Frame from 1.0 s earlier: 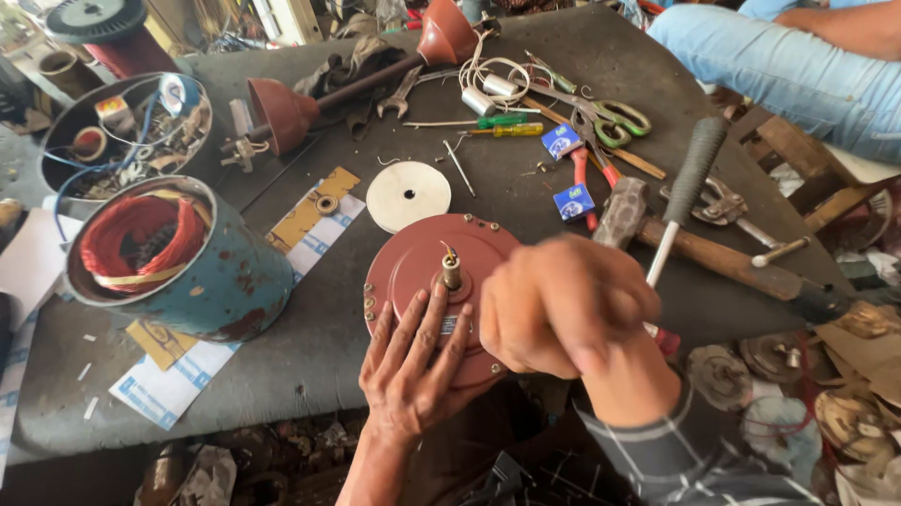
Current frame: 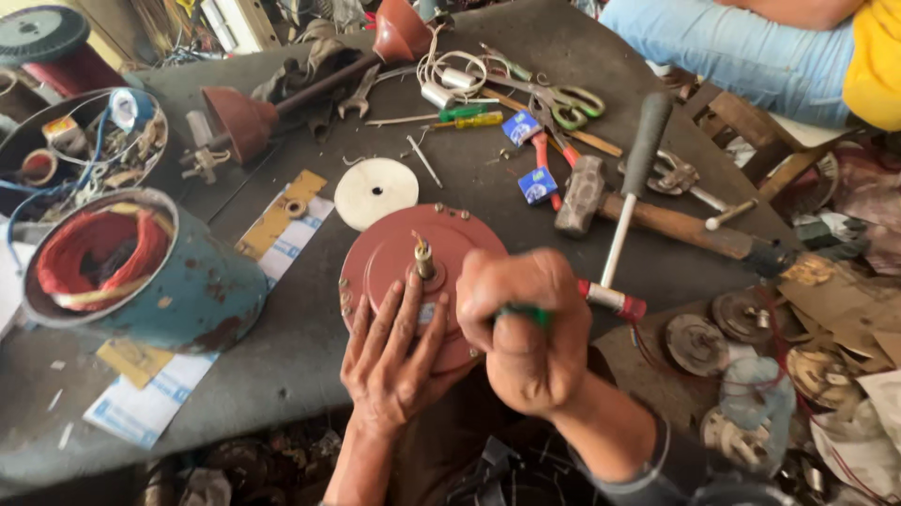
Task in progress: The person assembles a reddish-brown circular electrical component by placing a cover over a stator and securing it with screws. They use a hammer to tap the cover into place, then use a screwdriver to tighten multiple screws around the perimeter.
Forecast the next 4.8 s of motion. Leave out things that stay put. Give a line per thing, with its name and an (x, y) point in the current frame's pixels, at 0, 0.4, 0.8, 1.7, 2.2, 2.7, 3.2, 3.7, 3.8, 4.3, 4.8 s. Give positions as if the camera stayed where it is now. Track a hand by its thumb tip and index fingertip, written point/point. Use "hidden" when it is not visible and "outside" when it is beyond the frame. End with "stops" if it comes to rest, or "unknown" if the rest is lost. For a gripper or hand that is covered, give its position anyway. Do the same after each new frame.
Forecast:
reddish-brown circular motor housing: (421, 290) (413, 281) (424, 291) (431, 288) (416, 291) (426, 295) (414, 296) (405, 309) (402, 313) (402, 314) (408, 305)
green-handled screwdriver with yellow sleeve: (518, 318) (512, 289) (587, 283) (736, 303) (530, 214) (524, 229) stops
left hand: (474, 338)/(444, 290) (474, 335)/(439, 292) (470, 360)/(431, 289) (426, 241)/(421, 208) (408, 251)/(425, 236) (414, 252)/(407, 222) (407, 253)/(422, 230) (402, 273)/(446, 248) (401, 277)/(445, 249) (401, 279)/(446, 245) (410, 262)/(394, 218)
right hand: (517, 321)/(482, 297) (512, 292)/(467, 300) (665, 249)/(613, 215) (848, 220)/(819, 208) (545, 242)/(532, 231) (513, 154)/(510, 143) (495, 152)/(491, 139) (480, 354)/(475, 333) (472, 356)/(466, 340) (476, 352)/(466, 338) (478, 349)/(468, 344)

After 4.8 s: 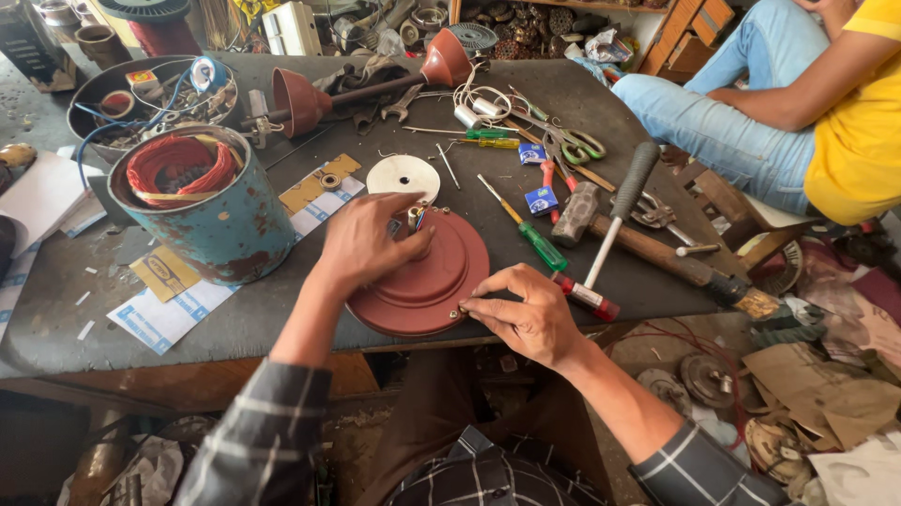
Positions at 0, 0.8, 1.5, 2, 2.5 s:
green-handled screwdriver with yellow sleeve: (525, 226) (523, 226) (552, 242) (536, 249) (527, 246)
left hand: (427, 234)/(418, 199) (368, 242)/(359, 213) stops
right hand: (471, 314)/(465, 304) (535, 259)/(533, 225) (564, 225)/(619, 152) (540, 244)/(600, 181) (510, 244)/(569, 181)

